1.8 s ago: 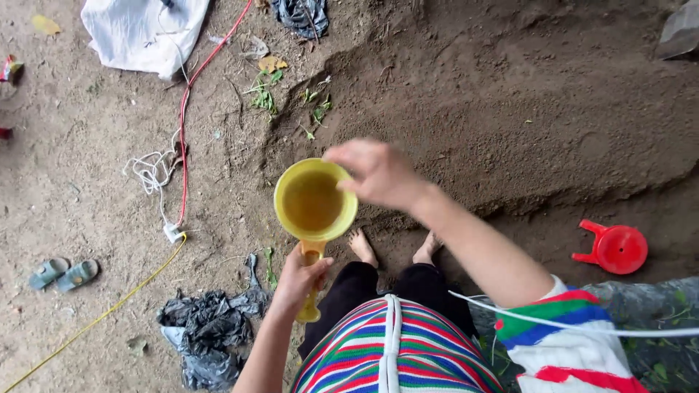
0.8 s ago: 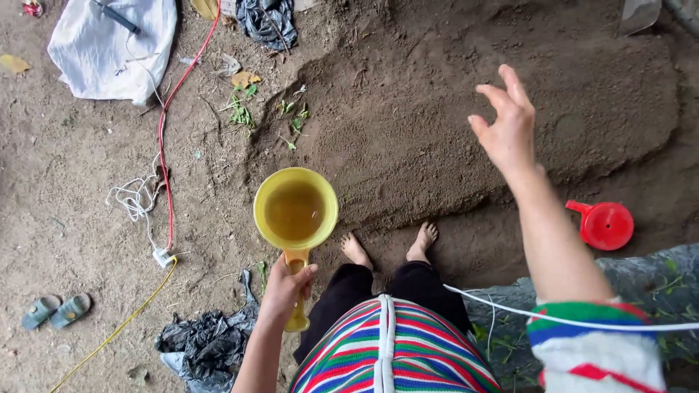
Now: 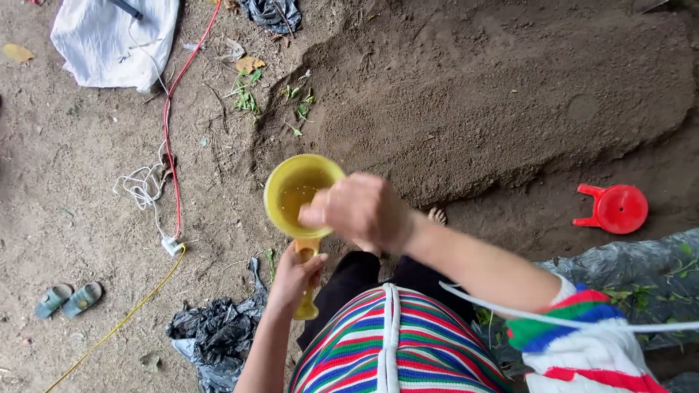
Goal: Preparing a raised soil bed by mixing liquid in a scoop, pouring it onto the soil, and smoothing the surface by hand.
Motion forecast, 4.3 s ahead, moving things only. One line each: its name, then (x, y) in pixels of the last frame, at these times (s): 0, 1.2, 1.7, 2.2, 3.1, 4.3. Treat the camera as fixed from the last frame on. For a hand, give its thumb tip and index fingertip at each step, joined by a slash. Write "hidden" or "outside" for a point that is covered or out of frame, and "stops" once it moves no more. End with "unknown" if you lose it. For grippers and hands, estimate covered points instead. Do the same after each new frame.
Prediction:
yellow plastic scoop with handle: (306, 213) (305, 211) (263, 229) (323, 213) (327, 224) (503, 169)
left hand: (327, 256)/(320, 248) (324, 255)/(317, 247) (293, 263)/(287, 264) (341, 260)/(331, 254) (345, 270)/(339, 261) (535, 213)/(518, 206)
right hand: (318, 212)/(312, 206) (311, 216)/(310, 214) (370, 143)/(360, 115) (318, 207)/(311, 204) (325, 216)/(321, 216) (487, 161)/(480, 168)

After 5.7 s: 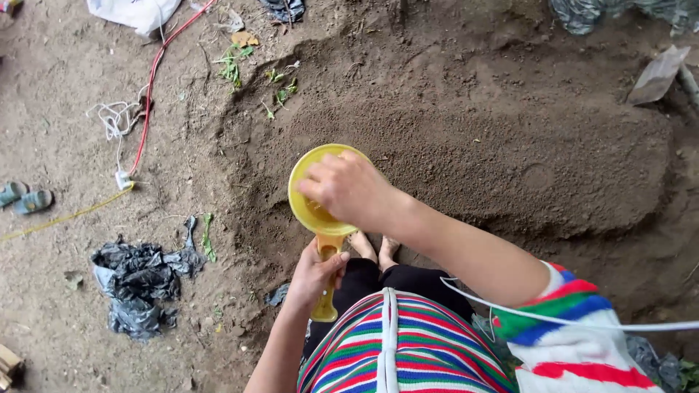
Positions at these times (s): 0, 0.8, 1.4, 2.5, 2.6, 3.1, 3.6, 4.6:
yellow plastic scoop with handle: (331, 206) (276, 230) (265, 237) (342, 216) (348, 216) (409, 224) (537, 218) (502, 242)
left hand: (349, 255)/(340, 249) (300, 266)/(296, 264) (288, 273)/(285, 271) (352, 263)/(344, 252) (360, 262)/(352, 251) (435, 260)/(425, 259) (562, 266)/(542, 259) (531, 282)/(517, 277)
right hand: (309, 190)/(307, 192) (349, 165)/(342, 159) (210, 224)/(201, 222) (349, 182)/(335, 170) (396, 151)/(386, 138) (581, 115)/(580, 88) (527, 199)/(524, 203) (572, 188)/(563, 175)

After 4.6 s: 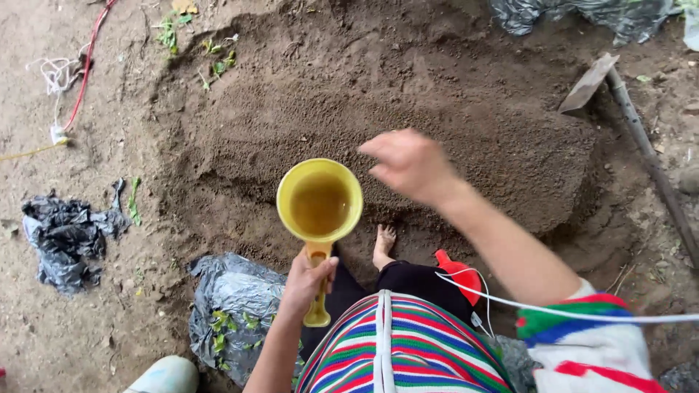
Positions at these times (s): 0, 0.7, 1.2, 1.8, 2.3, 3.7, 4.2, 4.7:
yellow plastic scoop with handle: (319, 217) (318, 201) (341, 189) (405, 199) (422, 214) (507, 193) (541, 190) (488, 197)
left hand: (337, 259)/(329, 253) (328, 243)/(321, 237) (343, 234)/(337, 227) (415, 250)/(403, 245) (444, 257)/(430, 257) (514, 242)/(500, 231) (546, 244)/(528, 231) (501, 243)/(485, 233)
right hand: (375, 166)/(365, 152) (467, 85)/(470, 61) (385, 156)/(374, 143) (527, 81)/(529, 67) (643, 100)/(675, 56) (671, 136)/(679, 108) (668, 135)/(670, 107) unknown

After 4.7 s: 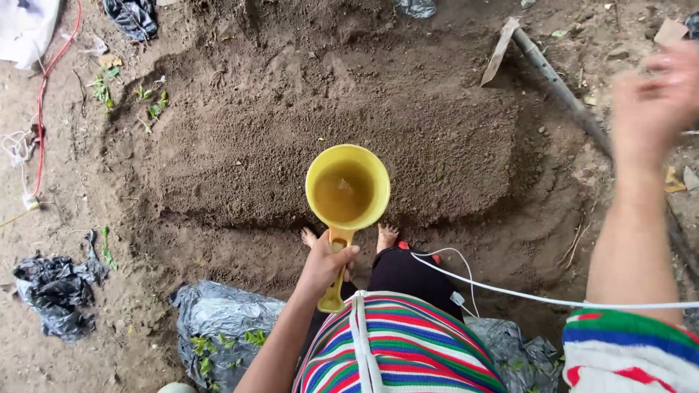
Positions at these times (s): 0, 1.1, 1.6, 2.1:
yellow plastic scoop with handle: (345, 204) (291, 234) (337, 219) (330, 221)
left hand: (359, 247)/(351, 239) (317, 268)/(311, 262) (353, 262)/(346, 251) (344, 265)/(337, 259)

